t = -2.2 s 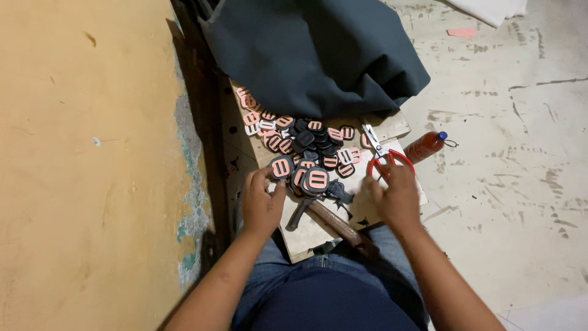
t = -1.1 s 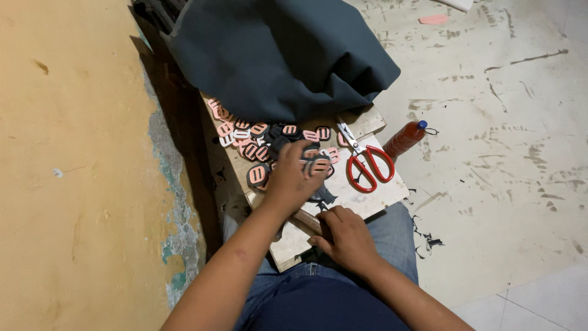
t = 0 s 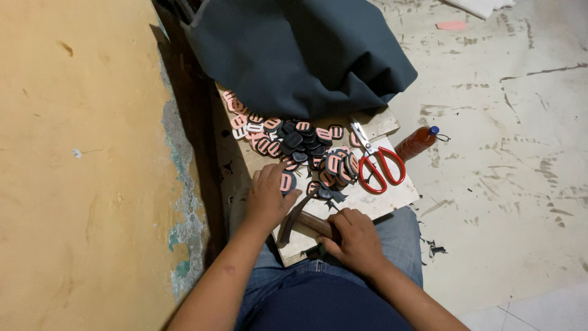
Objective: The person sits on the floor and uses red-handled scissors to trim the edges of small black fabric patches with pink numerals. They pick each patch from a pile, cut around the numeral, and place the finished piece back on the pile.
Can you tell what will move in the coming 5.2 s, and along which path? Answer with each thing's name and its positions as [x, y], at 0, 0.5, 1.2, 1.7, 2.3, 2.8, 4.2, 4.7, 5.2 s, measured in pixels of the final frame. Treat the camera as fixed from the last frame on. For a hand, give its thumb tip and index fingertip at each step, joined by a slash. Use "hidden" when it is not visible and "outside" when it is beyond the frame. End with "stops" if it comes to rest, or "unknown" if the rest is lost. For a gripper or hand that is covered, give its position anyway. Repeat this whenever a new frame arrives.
wooden-handled hammer: [314, 223] [315, 225] [316, 230] [337, 224] [341, 243] [330, 216] [259, 144] [259, 143] [259, 148]
black patch with pink numeral: [286, 182] [278, 171] [321, 151] stops
black patch with pink numeral: hidden hidden [287, 184] [264, 187] [255, 186] [259, 188] [265, 181] stops
left hand: [298, 191]/[283, 162] [298, 175]/[275, 155] [292, 193]/[283, 170] [275, 185]/[266, 185] [262, 178]/[259, 174] [256, 183]/[253, 176] [260, 174]/[255, 173] stops
right hand: [319, 241]/[330, 224] [321, 241]/[330, 224] [323, 246]/[332, 227] [335, 242]/[342, 230] [362, 271]/[352, 242] [337, 225]/[351, 206] [270, 174]/[279, 161] [269, 174]/[277, 161] [268, 177]/[274, 163]

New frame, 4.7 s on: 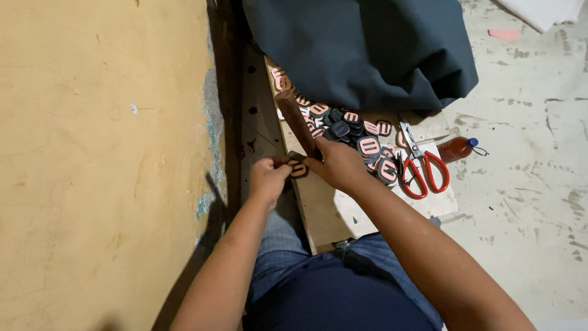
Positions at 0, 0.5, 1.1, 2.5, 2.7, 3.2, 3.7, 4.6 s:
left hand: [296, 158]/[297, 154] [293, 159]/[294, 157] [292, 161]/[291, 157] [296, 161]/[291, 157] [295, 161]/[294, 155] [293, 161]/[292, 157] [291, 162]/[289, 161] [290, 160]/[286, 161]

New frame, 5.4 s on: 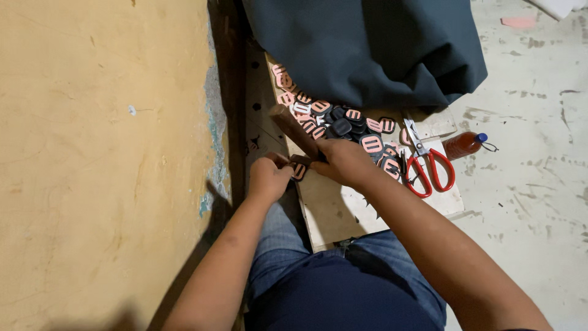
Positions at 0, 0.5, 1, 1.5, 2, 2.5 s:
wooden-handled hammer: [298, 134] [299, 138] [301, 136] [302, 133] [304, 132] [311, 138]

